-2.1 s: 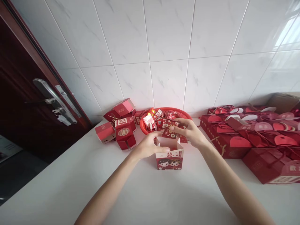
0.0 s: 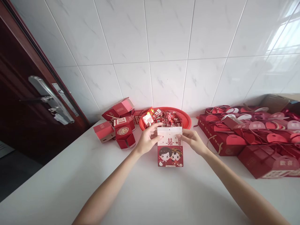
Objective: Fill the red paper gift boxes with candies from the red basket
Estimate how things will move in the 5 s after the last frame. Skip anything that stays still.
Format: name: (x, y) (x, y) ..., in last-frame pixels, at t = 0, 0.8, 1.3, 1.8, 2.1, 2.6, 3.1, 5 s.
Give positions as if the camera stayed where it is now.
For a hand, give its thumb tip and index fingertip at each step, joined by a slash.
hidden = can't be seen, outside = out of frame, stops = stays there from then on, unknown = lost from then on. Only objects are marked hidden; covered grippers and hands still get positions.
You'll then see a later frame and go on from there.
left hand: (164, 136)/(163, 125) (162, 141)/(165, 132) (164, 141)/(165, 139) (163, 139)/(165, 136) (163, 138)/(165, 138) (166, 139)/(166, 141) (160, 132)/(166, 135) (156, 126)/(159, 126)
right hand: (178, 137)/(173, 137) (175, 138)/(173, 141) (174, 143)/(173, 144) (175, 137)/(176, 144) (176, 137)/(177, 143) (178, 138)/(179, 143) (177, 139)/(181, 144) (200, 157)/(195, 156)

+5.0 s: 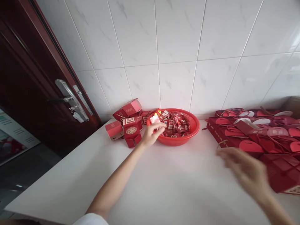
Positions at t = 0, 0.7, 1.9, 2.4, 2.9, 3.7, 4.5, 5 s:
red gift box with white interior: (132, 108) (138, 102) (177, 163) (177, 163) (174, 163) stops
left hand: (163, 127)/(166, 127) (136, 93)/(137, 98) (168, 152)/(178, 145) (165, 156)/(174, 148) (171, 138)/(175, 131) (170, 131)/(174, 127) (176, 119)/(175, 119) (178, 123)/(177, 127)
right hand: (208, 161)/(203, 160) (179, 179)/(176, 180) (201, 161)/(197, 157) (202, 156)/(195, 150) (183, 116)/(182, 116) (177, 120)/(177, 121) (175, 122)/(177, 117) (178, 120)/(179, 117)

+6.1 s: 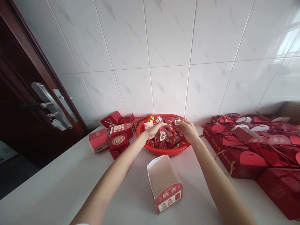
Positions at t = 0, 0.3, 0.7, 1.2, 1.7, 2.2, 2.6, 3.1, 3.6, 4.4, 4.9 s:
left hand: (169, 125)/(171, 130) (164, 132)/(165, 124) (168, 131)/(167, 120) (163, 130)/(165, 124) (167, 148)/(167, 143) (168, 150)/(163, 142) (171, 150)/(166, 142) (169, 151)/(167, 144) (167, 152)/(166, 147) (166, 126)/(170, 128) (171, 127)/(173, 123)
right hand: (176, 121)/(178, 123) (173, 122)/(174, 124) (171, 124)/(172, 125) (169, 128)/(173, 127) (171, 125)/(176, 126) (172, 125)/(175, 125) (173, 124)/(174, 124) (173, 124)/(174, 124) (173, 125)/(174, 124) (176, 121)/(177, 122) (173, 123)/(174, 123)

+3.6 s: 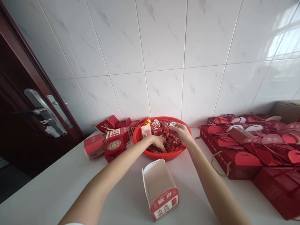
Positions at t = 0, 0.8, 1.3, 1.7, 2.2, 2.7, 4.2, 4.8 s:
bunch of dark red wrapped candies: (171, 126) (175, 125) (172, 126) (174, 125) (173, 126) (176, 124) (178, 123) (179, 123)
left hand: (164, 155)/(163, 151) (163, 129)/(167, 131) (168, 130)/(170, 126) (164, 132)/(169, 127) (168, 127)/(168, 121) (163, 133)/(166, 131) (168, 145)/(169, 142) (167, 131)/(168, 129)
right hand: (169, 128)/(170, 127) (172, 124)/(174, 125) (169, 126)/(171, 126) (171, 125)/(174, 126) (170, 126)/(171, 126) (173, 123)/(175, 125) (176, 122)/(177, 124) (176, 122)/(177, 123)

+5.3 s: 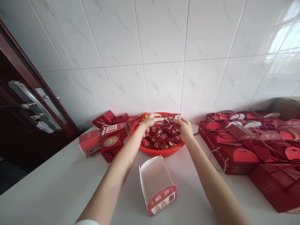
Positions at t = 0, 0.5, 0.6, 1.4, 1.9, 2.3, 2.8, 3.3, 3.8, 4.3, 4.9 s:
left hand: (166, 119)/(164, 120) (165, 118)/(165, 119) (166, 120)/(165, 119) (163, 135)/(167, 135) (162, 143)/(165, 138) (162, 130)/(166, 128) (166, 121)/(167, 116) (163, 126)/(167, 126) (159, 139)/(160, 139) (160, 142)/(161, 140) (162, 140)/(158, 138)

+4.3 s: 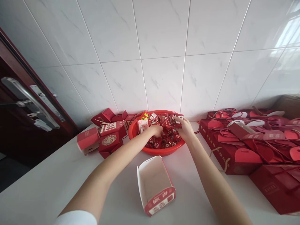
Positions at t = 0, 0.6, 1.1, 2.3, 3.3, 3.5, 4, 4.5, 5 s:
left hand: (160, 140)/(161, 138) (162, 139)/(158, 136) (157, 129)/(162, 129) (154, 115)/(156, 114) (162, 131)/(165, 130) (162, 132)/(167, 129) (164, 136)/(165, 135) (167, 122)/(168, 119) (156, 163)/(159, 160)

